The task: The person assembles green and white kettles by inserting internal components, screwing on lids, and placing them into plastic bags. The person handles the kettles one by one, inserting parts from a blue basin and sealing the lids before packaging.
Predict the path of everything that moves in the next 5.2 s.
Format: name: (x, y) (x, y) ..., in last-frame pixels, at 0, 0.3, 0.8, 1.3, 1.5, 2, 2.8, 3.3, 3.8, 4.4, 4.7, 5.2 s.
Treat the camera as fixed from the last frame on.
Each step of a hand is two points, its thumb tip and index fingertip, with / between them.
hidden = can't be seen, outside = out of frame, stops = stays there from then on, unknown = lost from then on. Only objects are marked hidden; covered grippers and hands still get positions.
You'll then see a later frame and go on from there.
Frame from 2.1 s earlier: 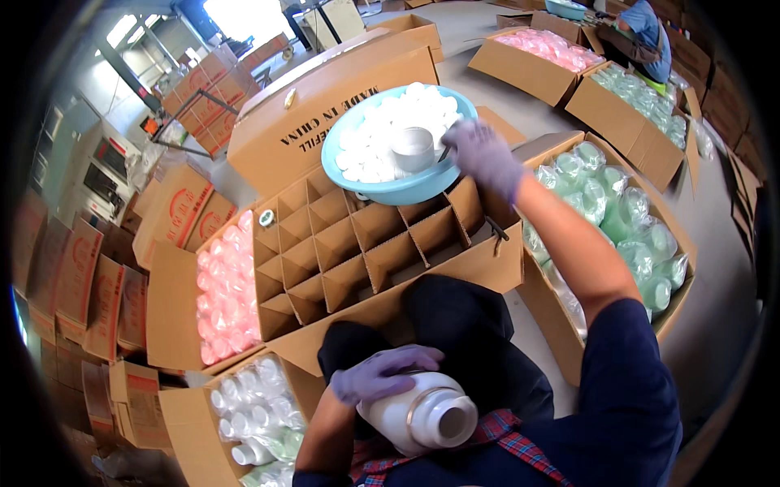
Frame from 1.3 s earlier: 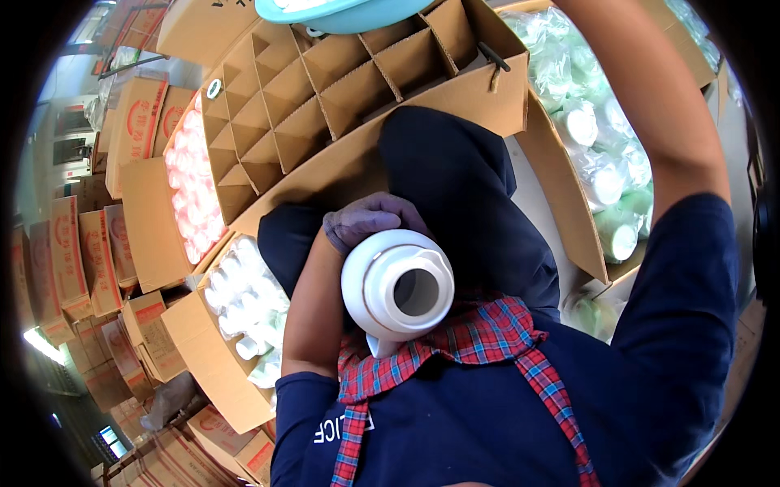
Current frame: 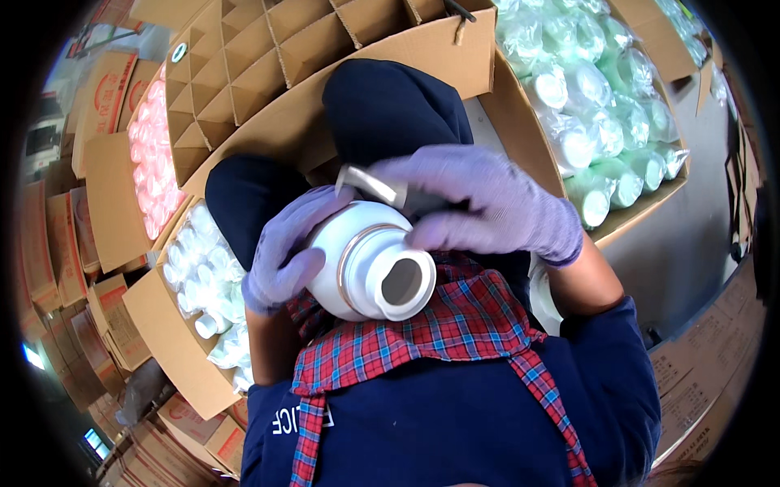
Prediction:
white kettle body: (363, 261) (363, 261) (346, 275) (369, 240) (381, 232) (379, 223) (387, 235) (391, 241) (396, 248) (398, 250) (391, 250) (384, 248)
thin metal blade tool: (375, 186) (440, 179) (386, 276) (433, 190) (449, 160) (424, 181) (446, 212) (454, 226) (461, 244) (471, 280) (462, 287) (484, 253)
left hand: (319, 259)/(343, 203) (317, 263)/(325, 205) (314, 332)/(289, 269) (375, 299)/(334, 197) (386, 279)/(340, 194) (372, 259)/(327, 182) (421, 297)/(357, 203) (419, 314)/(366, 212) (428, 314)/(376, 223) (426, 314)/(378, 234) (421, 313)/(373, 236) (359, 254)/(342, 194)
right hand: (410, 239)/(378, 186) (460, 241)/(450, 203) (415, 289)/(398, 269) (405, 215)/(383, 170) (484, 180)/(464, 152) (481, 207)/(441, 175) (497, 250)/(466, 200) (491, 271)/(471, 216) (497, 291)/(476, 242) (498, 300)/(475, 285) (495, 295)/(471, 291) (512, 274)/(488, 255)

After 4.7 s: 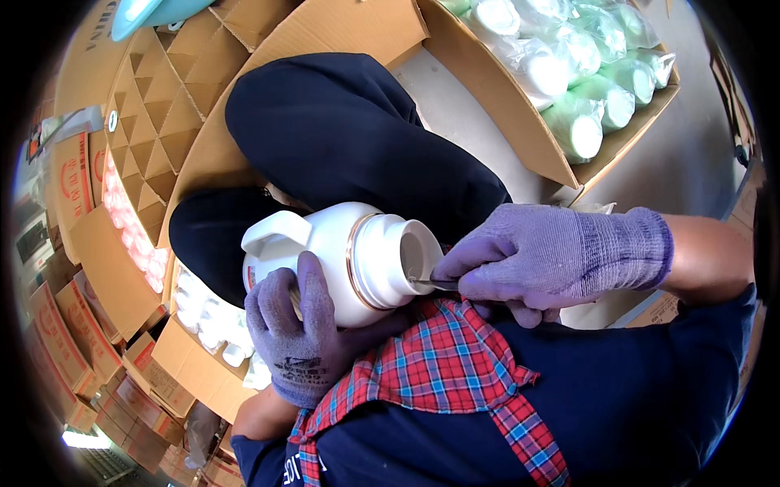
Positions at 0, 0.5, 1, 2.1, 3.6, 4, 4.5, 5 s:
white kettle body: (344, 262) (335, 263) (326, 257) (333, 263) (269, 245) (209, 259) (200, 269) (197, 264)
thin metal blade tool: (434, 284) (454, 233) (397, 208) (437, 226) (468, 205) (322, 322) (315, 322) (304, 337)
left hand: (402, 316)/(314, 259) (303, 285)/(279, 216) (350, 317)/(302, 318) (387, 326)/(350, 332) (300, 309)/(277, 306) (268, 309)/(238, 297) (268, 318)/(227, 311) (264, 319)/(230, 316)
right hand: (471, 290)/(450, 281) (493, 251)/(461, 233) (460, 226)/(418, 198) (484, 261)/(460, 217) (496, 232)/(465, 215) (395, 336)/(346, 316) (406, 331)/(359, 309) (395, 326)/(339, 307)

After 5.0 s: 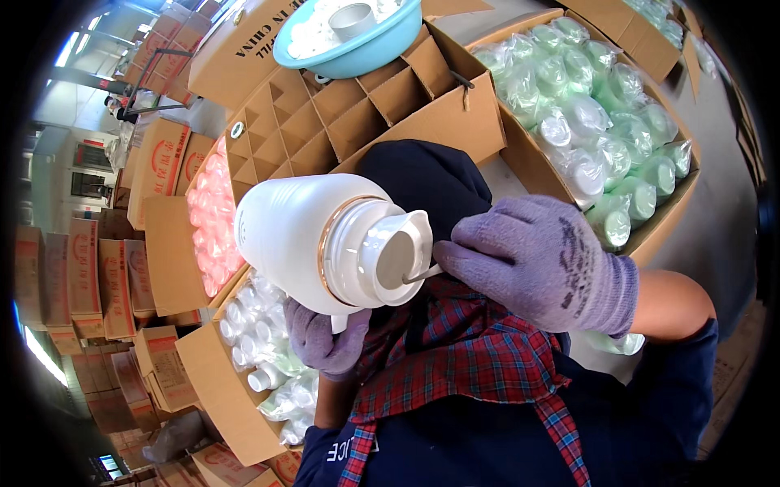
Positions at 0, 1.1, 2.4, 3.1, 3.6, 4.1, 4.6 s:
white kettle body: (327, 241) (324, 195) (180, 151) (235, 150) (380, 327) (401, 324) (355, 210)
thin metal blade tool: (423, 275) (444, 76) (422, 231) (402, 246) (388, 255) (416, 275) hidden
left hand: (357, 304)/(337, 286) (337, 277)/(316, 262) (235, 231)/(222, 200) (248, 225)/(238, 198) (349, 273)/(335, 289) (367, 273)/(372, 278) (314, 259)/(306, 264)
right hand: (481, 278)/(456, 252) (491, 118)/(472, 94) (423, 196)/(396, 173) (426, 188)/(400, 177) (439, 252)/(406, 239) (465, 275)/(430, 255) (417, 53)/(404, 39)

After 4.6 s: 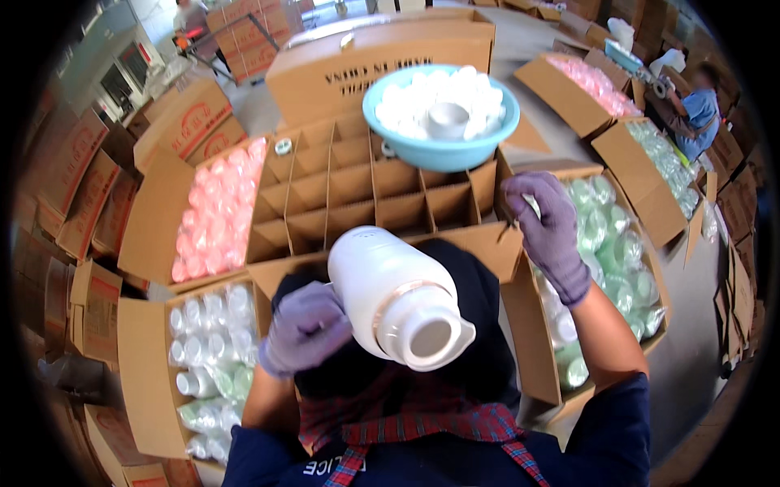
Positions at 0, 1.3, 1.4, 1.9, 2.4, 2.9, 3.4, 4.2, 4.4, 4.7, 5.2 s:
white kettle body: (392, 296) (390, 344) (394, 337) (385, 320) (389, 312) (393, 319) stops
thin metal blade tool: hidden (458, 122) (458, 122) (458, 122) (458, 122) (458, 122) (458, 122) (458, 122) (458, 122) (465, 121) (417, 157)
red plastic basin: hidden (157, 19) (157, 19) (157, 19) (209, 334) (232, 255) (252, 250) (260, 228) (313, 183) (374, 185) (372, 189)
round kettle base with black center: hidden (334, 279) (339, 265) (251, 220) (316, 251) (309, 234) (378, 209) (402, 191) (443, 180) stops
left hand: (349, 328)/(339, 329) (358, 280)/(385, 270) (351, 284)/(379, 274) (349, 295)/(349, 254) (258, 351)/(231, 340) (253, 319)/(255, 296) (241, 306)/(249, 287) (271, 277)/(267, 264) (312, 240)/(312, 232) (358, 239)/(365, 220) (328, 234)/(316, 207)
right hand: (514, 199)/(512, 183) (410, 293)/(409, 259) (425, 281)/(425, 250) (435, 285)/(423, 249) (449, 244)/(431, 257) (444, 240)/(436, 256) (471, 233)/(459, 233) (456, 230)/(448, 240) (473, 219)/(472, 225) (496, 131)/(490, 114) (411, 176)/(405, 154)

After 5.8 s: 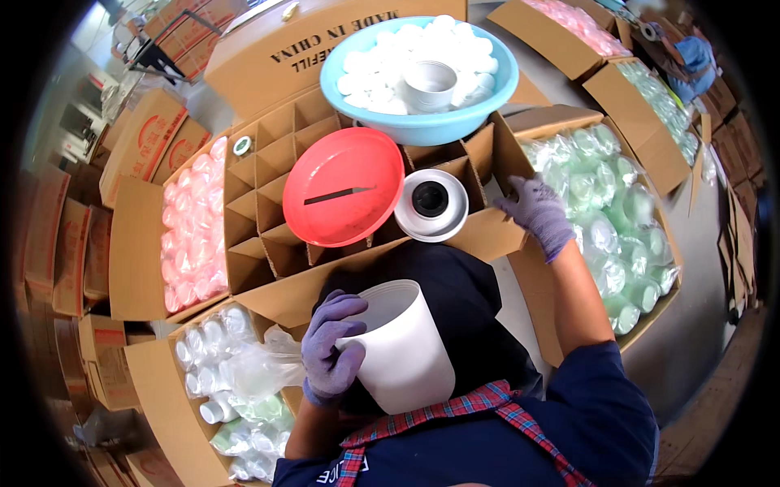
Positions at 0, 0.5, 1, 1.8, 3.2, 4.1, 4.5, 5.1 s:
white kettle body: (400, 348) (393, 353) (400, 369) (400, 369) (400, 369) (341, 304) (373, 368) (436, 365)
red plastic basin: (344, 186) (344, 186) (343, 199) (245, 239) stops
round kettle base with black center: (430, 205) (430, 205) (463, 200) (381, 288) (248, 238) (242, 243) stops
silver glass liner: (243, 145) (243, 145) (243, 145) (243, 145) (243, 145) (196, 126) (256, 212) (450, 235)
dark wrench with two prongs: (509, 207) (382, 172) (240, 229) stops
left hand: (359, 345)/(360, 326) (352, 335)/(354, 306) (325, 259)/(307, 242) (369, 365)/(311, 281) (282, 274)/(255, 248) (345, 304)/(299, 263) (295, 249)/(182, 212) (420, 405)/(363, 328)
right hand: (505, 191)/(509, 179) (410, 161)/(403, 149) (461, 218)/(476, 173) (397, 347)/(407, 277) (349, 177)/(346, 161) (205, 130)/(194, 101) (296, 224)/(296, 66) (490, 226)/(457, 173)

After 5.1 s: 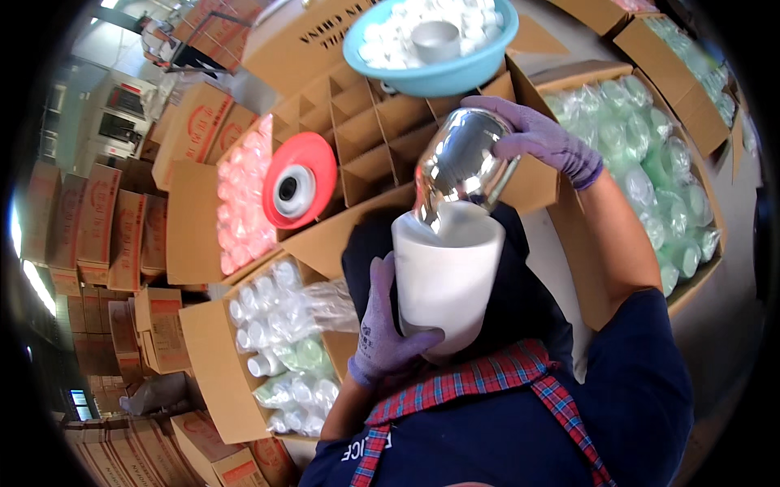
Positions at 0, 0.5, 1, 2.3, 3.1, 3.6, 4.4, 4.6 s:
white kettle body: (445, 282) (499, 296) (524, 304) (413, 288) (431, 291) (431, 291) (431, 291) (417, 282)
round kettle base with black center: (292, 190) (292, 190) (292, 190) (302, 200) (314, 184) (393, 238) (394, 243) (386, 243)
silver glass liner: (463, 164) (491, 222) (516, 284) hidden hidden hidden hidden hidden
left hand: (438, 338)/(387, 255) (446, 356)/(393, 270) (515, 364)/(482, 254) (313, 190)/(292, 170) (339, 212)/(289, 173) (388, 260)/(389, 214) (348, 233)/(349, 205) (361, 248)/(372, 223)
right hand: (496, 152)/(467, 110) (564, 292)/(552, 266) (524, 276)/(509, 235) (417, 279)/(419, 260) (351, 220)/(319, 157) (435, 217)/(417, 203) (440, 279)/(417, 233) (429, 323)/(398, 262)

